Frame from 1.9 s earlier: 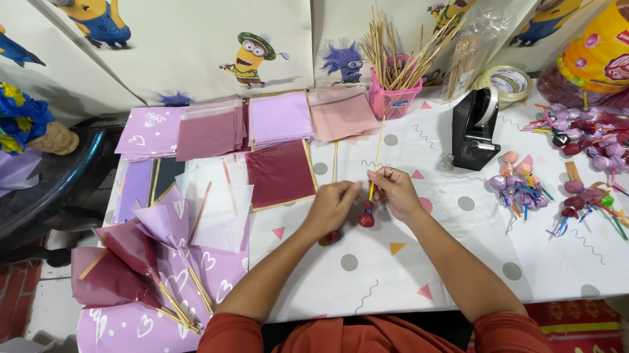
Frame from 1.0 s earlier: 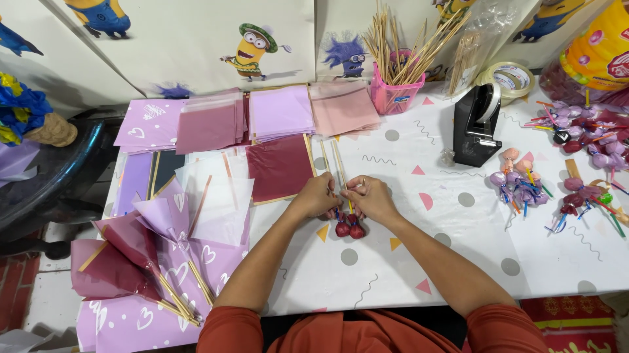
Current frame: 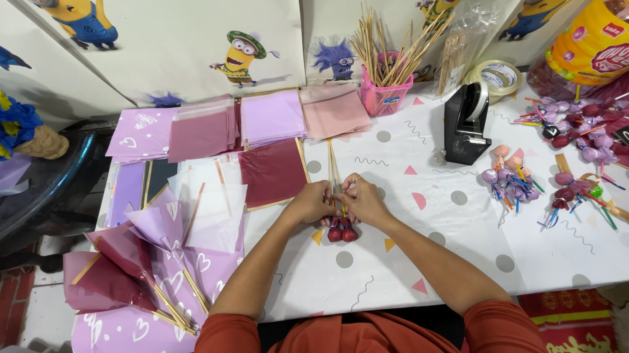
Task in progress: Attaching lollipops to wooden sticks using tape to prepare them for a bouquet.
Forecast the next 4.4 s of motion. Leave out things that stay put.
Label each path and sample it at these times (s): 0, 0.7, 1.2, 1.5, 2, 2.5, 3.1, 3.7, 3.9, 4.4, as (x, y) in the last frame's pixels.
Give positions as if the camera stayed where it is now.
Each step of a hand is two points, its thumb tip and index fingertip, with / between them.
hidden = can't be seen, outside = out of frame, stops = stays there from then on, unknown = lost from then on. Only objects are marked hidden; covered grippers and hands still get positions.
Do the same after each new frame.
dark red lollipop with short orange stem: (560, 141) (560, 141) (560, 141) (560, 141) (560, 140) (559, 139) (564, 115) (339, 175) (336, 179) (331, 187)
left hand: (338, 215)/(330, 203) (338, 213)/(330, 202) (342, 177)/(324, 185) (337, 181)/(325, 194) (326, 176)/(316, 192) (329, 175)/(319, 190) (329, 174)/(325, 182) (330, 174)/(332, 166) (329, 171)/(329, 159) (330, 169)/(339, 178)
right hand: (339, 196)/(343, 190) (336, 199)/(342, 190) (353, 178)/(359, 178) (401, 152)/(406, 159) (568, 130)/(575, 131) (548, 143)/(566, 130) (550, 116)/(561, 113) (344, 190)/(336, 184) (342, 194)/(335, 189) (351, 180)/(353, 165)

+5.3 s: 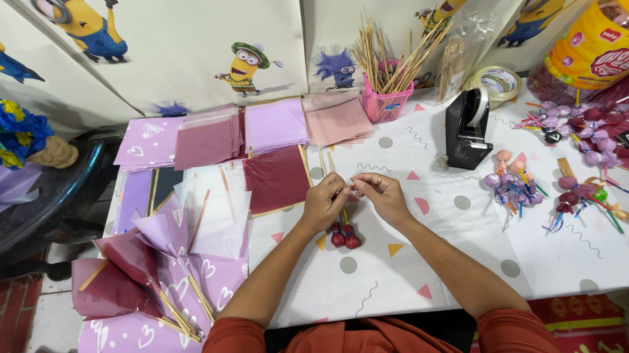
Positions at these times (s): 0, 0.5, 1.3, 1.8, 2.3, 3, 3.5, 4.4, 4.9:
dark red lollipop with short orange stem: (348, 190) (356, 195) (356, 199) (351, 201) (354, 196) (355, 197) (356, 199) (320, 187) (322, 190)
left hand: (350, 187)/(344, 197) (352, 191)/(341, 203) (358, 197)/(338, 210) (355, 196)/(352, 210) (354, 197)/(358, 204) (356, 197)/(360, 204) (360, 193)/(362, 202) (329, 176)/(331, 171) (333, 178)/(337, 180)
right hand: (358, 182)/(354, 181) (358, 183)/(354, 186) (358, 187)/(355, 192) (361, 185)/(360, 192) (363, 185)/(360, 191) (361, 185)/(358, 192) (360, 186)/(356, 190) (447, 153)/(447, 154) (456, 156)/(455, 152)

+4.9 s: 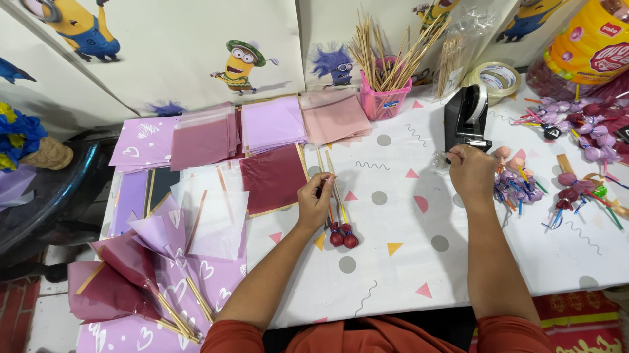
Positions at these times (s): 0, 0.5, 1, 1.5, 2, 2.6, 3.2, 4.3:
wooden skewer: hidden hidden hidden hidden (420, 50) (428, 94) (381, 155) (380, 157)
left hand: (331, 177)/(335, 180) (331, 175)/(335, 176) (333, 174)/(336, 175) (333, 173)/(336, 175) (334, 174)/(336, 177) (333, 177)/(336, 174) (337, 177)/(341, 178) (344, 183)/(347, 183)
right hand: (454, 154)/(454, 150) (411, 160)/(412, 158) (400, 85)/(401, 76) (402, 80)/(420, 65) (411, 57)/(420, 56) (450, 52)/(460, 26) (367, 161)/(357, 163) (358, 169)/(351, 173)

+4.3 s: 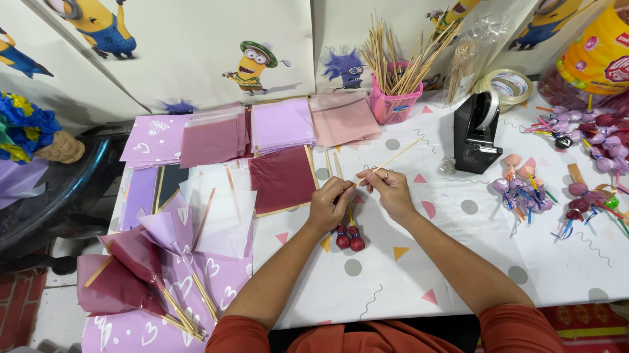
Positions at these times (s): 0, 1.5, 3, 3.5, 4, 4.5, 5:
dark red lollipop with short orange stem: (338, 197) (345, 195) (323, 188) stops
wooden skewer: (390, 161) (364, 191) (346, 135) (351, 135) stops
piece of clear tape: hidden hidden hidden (489, 141) (487, 153) (488, 155) (477, 170)
left hand: (353, 186)/(356, 186) (348, 190)/(347, 195) (333, 176)/(337, 174) (335, 177)/(340, 175) stops
right hand: (368, 172)/(361, 176) (363, 189)/(373, 198) (489, 137)/(488, 143) (494, 139)/(497, 145) (494, 153)/(496, 159) (493, 159)/(495, 160) (485, 162)/(485, 167)

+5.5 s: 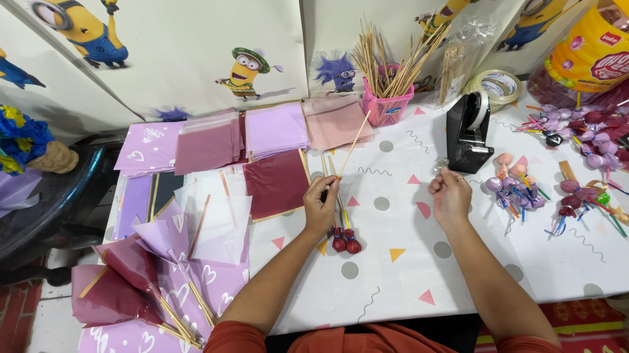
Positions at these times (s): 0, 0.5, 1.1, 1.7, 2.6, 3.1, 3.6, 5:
dark red lollipop with short orange stem: (324, 194) (326, 194) (328, 195) (330, 197) (330, 196) (349, 199) (348, 206) (343, 186)
wooden skewer: (354, 143) (356, 144) (361, 146) (366, 149) (367, 147) (380, 159) (395, 181) (383, 164)
piece of clear tape: (438, 175) (351, 182) (343, 180) (345, 179) (346, 182) hidden hidden hidden
left hand: (336, 180)/(341, 178) (337, 182)/(338, 175) (338, 185)/(337, 177) (340, 187)/(344, 176) (339, 185)/(345, 183) (351, 194)/(359, 199) (356, 200)/(362, 203) (338, 190)/(344, 182)
right hand: (444, 167)/(445, 173) (357, 183)/(359, 189) (349, 180)/(355, 187) (350, 178)/(355, 186) (354, 178)/(354, 182) (359, 178)/(356, 182) (355, 191)/(350, 178) (353, 190)/(351, 193)

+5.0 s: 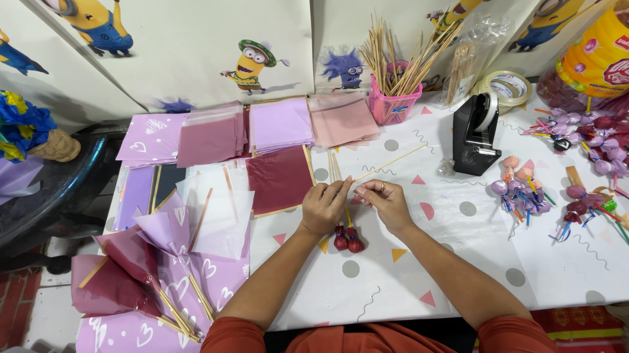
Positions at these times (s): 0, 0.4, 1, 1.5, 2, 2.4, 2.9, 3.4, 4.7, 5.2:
dark red lollipop with short orange stem: (349, 184) (347, 186) (348, 201) (351, 206) (353, 187) (352, 185) (352, 186) (345, 200) (354, 187) (354, 193)
wooden skewer: (390, 163) (385, 157) (399, 163) (410, 181) (396, 172) (395, 168) (393, 162) (400, 165) (396, 167) (399, 163)
left hand: (344, 188)/(350, 181) (345, 185)/(346, 183) (359, 193)/(365, 191) (365, 198)/(370, 199) (350, 191)/(353, 184) (348, 190)/(351, 183) (350, 186)/(351, 186) (359, 191)/(364, 191) (352, 188)/(352, 185) (359, 190)/(365, 194)
right hand: (359, 189)/(357, 192) (361, 187)/(356, 195) (368, 181)/(360, 186) (367, 188)/(364, 163) (376, 181)/(362, 185) (362, 187)/(361, 191) (361, 184)/(361, 189) (369, 182)/(367, 188) (362, 184)/(365, 188) (364, 185)/(361, 187)

